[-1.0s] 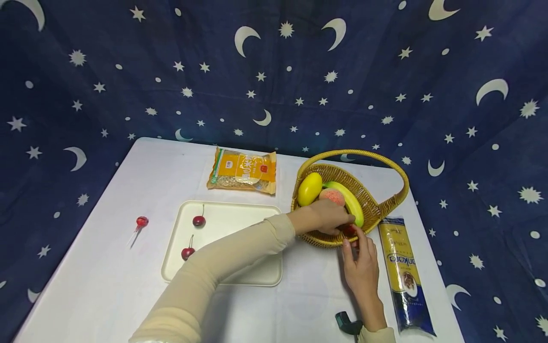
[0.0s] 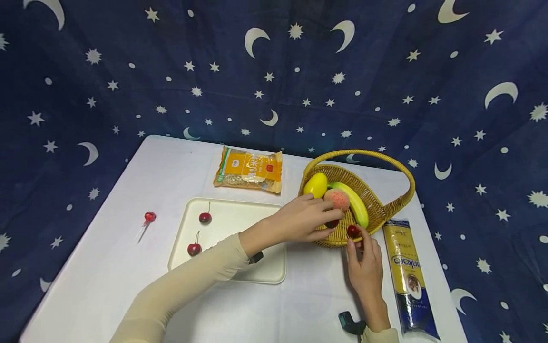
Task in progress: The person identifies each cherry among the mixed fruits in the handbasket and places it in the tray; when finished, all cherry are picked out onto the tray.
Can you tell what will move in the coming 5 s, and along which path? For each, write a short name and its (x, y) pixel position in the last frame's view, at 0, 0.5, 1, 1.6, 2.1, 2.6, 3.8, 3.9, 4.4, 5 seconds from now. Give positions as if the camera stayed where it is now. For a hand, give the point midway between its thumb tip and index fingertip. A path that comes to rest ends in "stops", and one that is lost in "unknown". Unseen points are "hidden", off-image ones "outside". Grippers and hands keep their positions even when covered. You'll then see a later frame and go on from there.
dark red cherry: (332, 223) (300, 218) (253, 210) (235, 218) (231, 224) stops
left hand: (340, 226) (307, 220) (260, 211) (240, 219) (235, 228) (240, 225) (325, 218) (334, 220) (355, 223) (356, 235)

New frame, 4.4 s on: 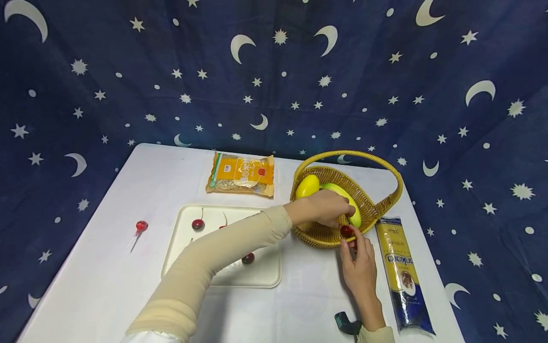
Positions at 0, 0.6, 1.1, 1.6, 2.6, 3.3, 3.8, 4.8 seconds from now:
dark red cherry: (347, 232) hidden hidden hidden (328, 220) (277, 212) (259, 217) (252, 228)
left hand: (348, 223) (349, 235) (345, 235) (344, 232) (332, 225) (281, 217) (262, 220) (255, 231)

